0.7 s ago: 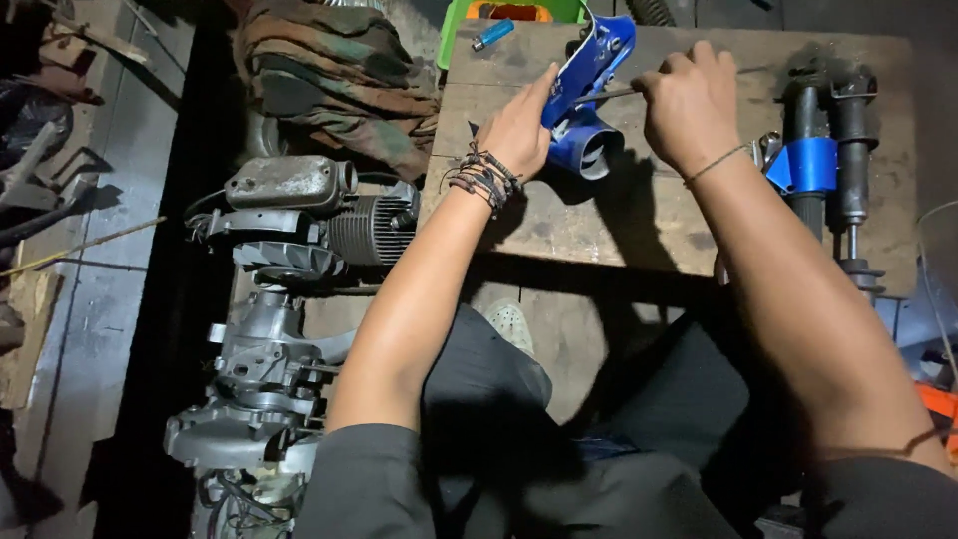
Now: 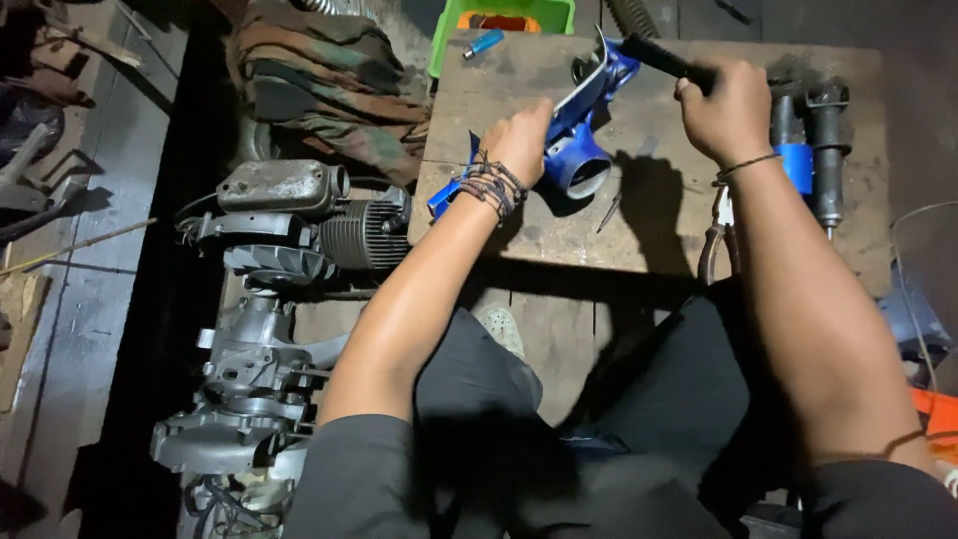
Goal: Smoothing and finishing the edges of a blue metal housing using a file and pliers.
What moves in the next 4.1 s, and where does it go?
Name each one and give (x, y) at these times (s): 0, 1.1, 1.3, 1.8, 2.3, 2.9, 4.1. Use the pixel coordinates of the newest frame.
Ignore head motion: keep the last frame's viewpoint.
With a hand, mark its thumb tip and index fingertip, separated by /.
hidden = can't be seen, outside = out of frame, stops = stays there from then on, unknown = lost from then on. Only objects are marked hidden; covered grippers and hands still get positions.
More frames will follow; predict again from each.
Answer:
blue and silver metal housing: (561, 132) (553, 121) (550, 119) (554, 127) (562, 92) (565, 79) (566, 104)
dark flat metal file: (669, 63) (677, 57) (660, 61) (662, 62) (714, 59) (756, 63) (690, 68)
left hand: (528, 142)/(541, 118) (554, 152)/(566, 137) (562, 158)/(567, 142) (532, 87)/(505, 41) (421, 60)/(410, 64) (405, 43)/(398, 34) (423, 68)/(422, 72)
right hand: (687, 85)/(687, 82) (673, 82)/(689, 81) (656, 90)/(679, 72) (653, 100)/(670, 81) (696, 85)/(732, 48) (740, 58)/(744, 27) (674, 98)/(672, 82)

